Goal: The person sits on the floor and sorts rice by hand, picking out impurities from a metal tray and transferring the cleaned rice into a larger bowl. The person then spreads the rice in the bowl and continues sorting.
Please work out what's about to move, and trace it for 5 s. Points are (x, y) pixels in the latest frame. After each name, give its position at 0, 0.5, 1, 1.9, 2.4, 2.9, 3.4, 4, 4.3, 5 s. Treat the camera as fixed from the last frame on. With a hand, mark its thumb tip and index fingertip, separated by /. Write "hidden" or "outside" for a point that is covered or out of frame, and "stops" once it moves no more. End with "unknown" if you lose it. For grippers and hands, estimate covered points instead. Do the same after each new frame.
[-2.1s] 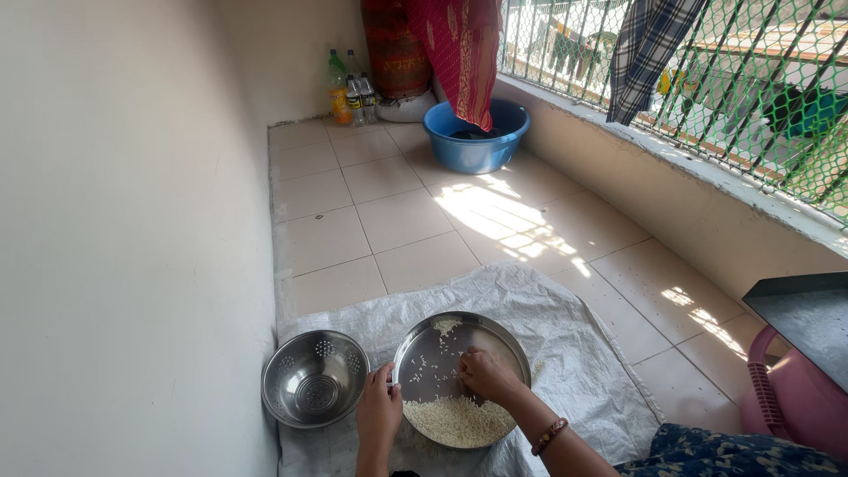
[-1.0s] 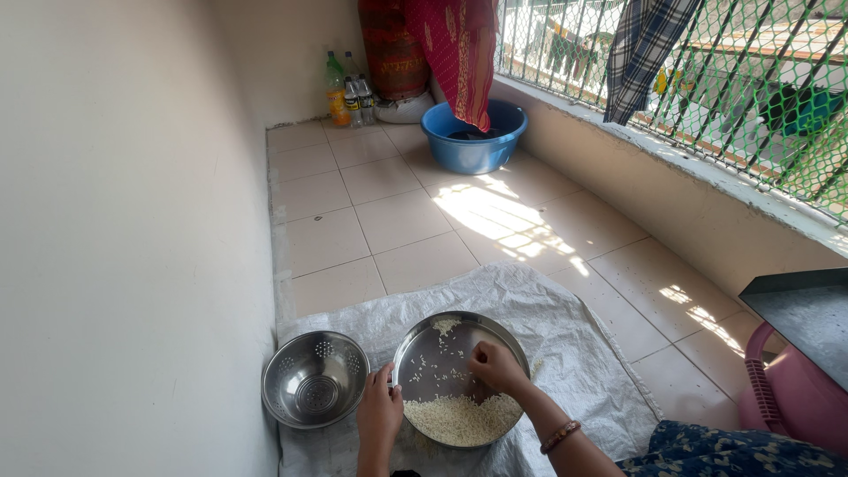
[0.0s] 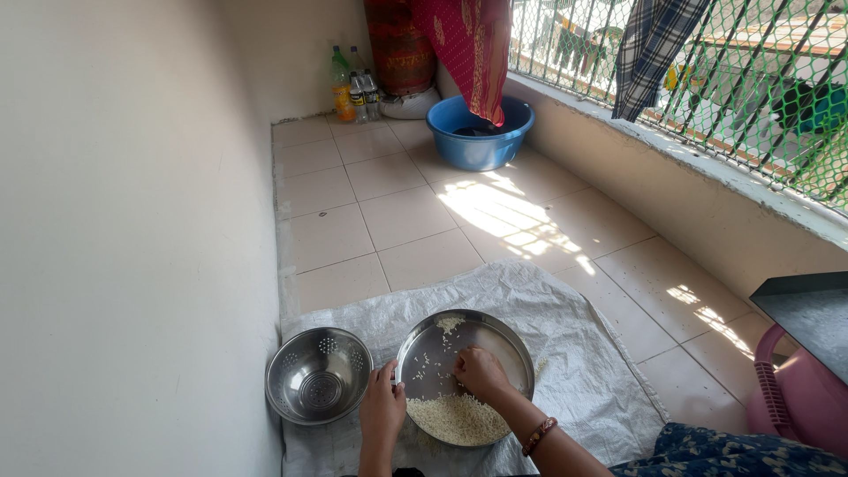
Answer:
right hand: (458, 368)/(463, 368) (467, 382)/(467, 382) (465, 385)/(471, 383) (466, 382)/(474, 383) (513, 348)/(518, 348) (518, 334)/(517, 334) (478, 351)/(468, 349) (469, 363)/(455, 360) (466, 346)/(447, 329) (487, 344)/(477, 340)

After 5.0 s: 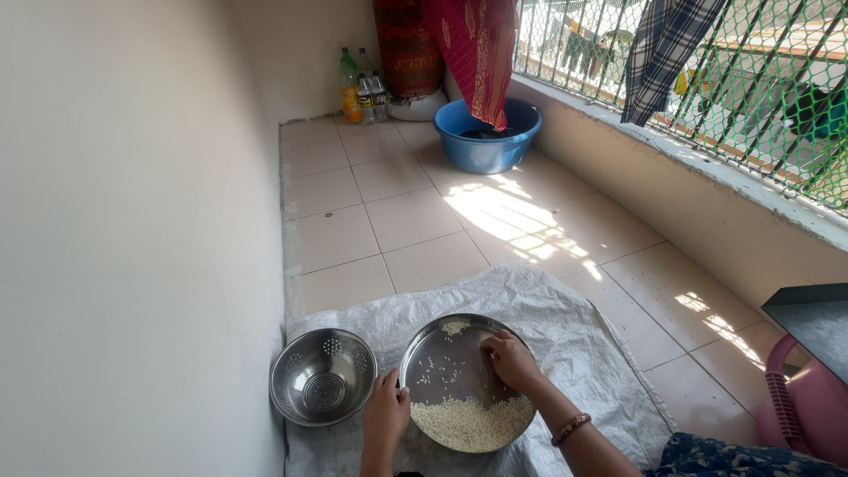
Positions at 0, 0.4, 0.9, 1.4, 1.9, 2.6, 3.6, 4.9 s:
right hand: (492, 351)/(482, 346) (488, 357)/(478, 350) (463, 354)/(457, 343) (446, 356)/(433, 367) (422, 353)/(411, 361) (456, 337)/(447, 320) (482, 342)/(472, 344) (442, 359)/(428, 355)

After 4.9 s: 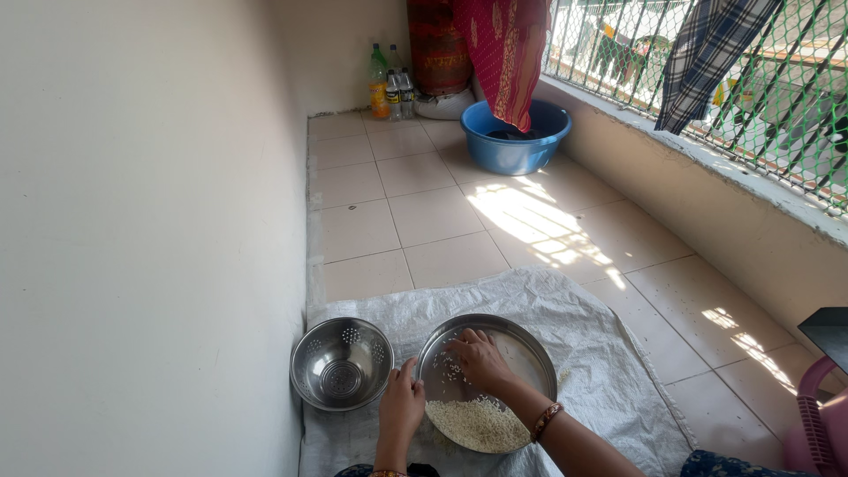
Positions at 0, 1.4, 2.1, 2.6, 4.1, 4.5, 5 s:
right hand: (460, 356)/(446, 351) (445, 365)/(454, 362) (449, 374)/(454, 370) (476, 337)/(479, 343) (480, 334)/(483, 335) (475, 356)/(478, 354) (472, 361)/(475, 360)

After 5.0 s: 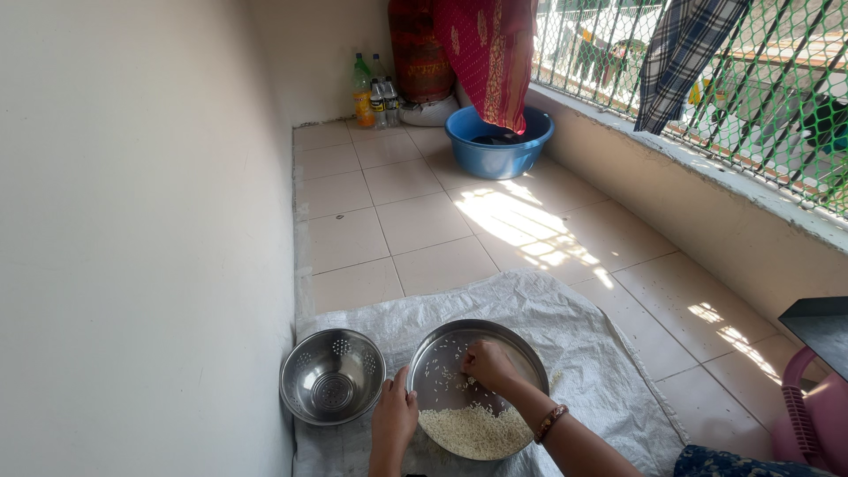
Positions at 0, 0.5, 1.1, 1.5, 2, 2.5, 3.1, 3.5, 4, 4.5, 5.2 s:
right hand: (465, 367)/(467, 367) (473, 350)/(476, 352) (458, 364)/(463, 365) (447, 376)/(449, 370) (450, 378)/(454, 378) (490, 367)/(491, 363) (476, 385)/(470, 379) (474, 383)/(472, 381) (472, 375)/(472, 375) (492, 369)/(482, 365) (489, 379)/(485, 376)

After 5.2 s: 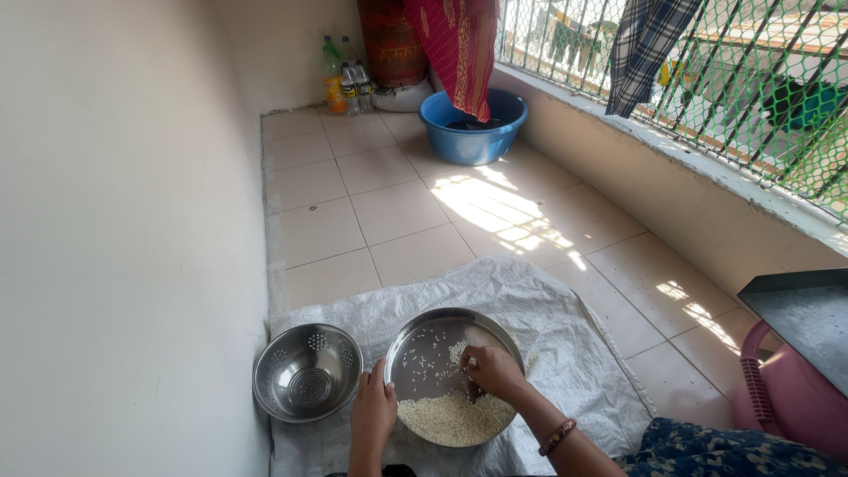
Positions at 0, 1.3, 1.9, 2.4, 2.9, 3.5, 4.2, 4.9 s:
right hand: (469, 367)/(466, 364) (467, 361)/(463, 367) (463, 371)/(451, 364) (463, 373)/(460, 374) (461, 369)/(463, 366) (461, 374)/(454, 374) (456, 379)/(458, 378) (454, 367)/(457, 363)

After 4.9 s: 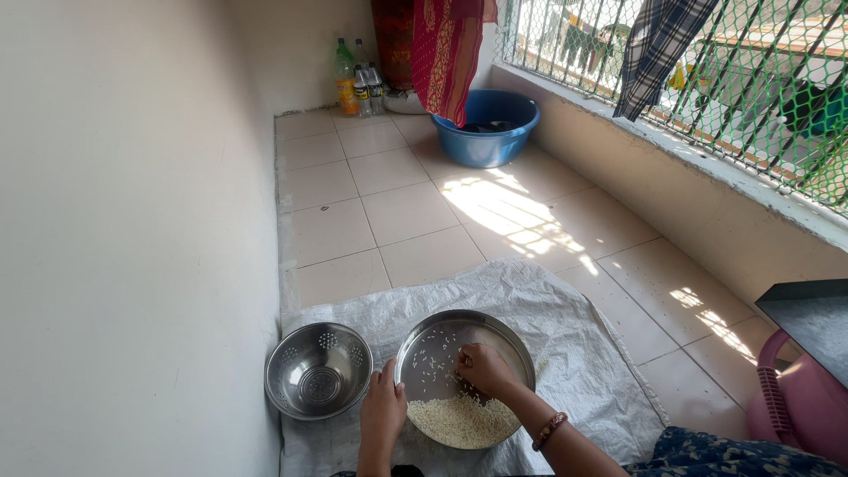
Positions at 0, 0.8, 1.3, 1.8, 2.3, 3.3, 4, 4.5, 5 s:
right hand: (460, 367)/(463, 364) (454, 375)/(451, 371) (466, 368)/(463, 367) (488, 347)/(490, 349) (518, 335)/(514, 332) (487, 347)/(494, 355) (471, 369)/(476, 367) (517, 320)/(514, 317) (497, 358)/(497, 358)

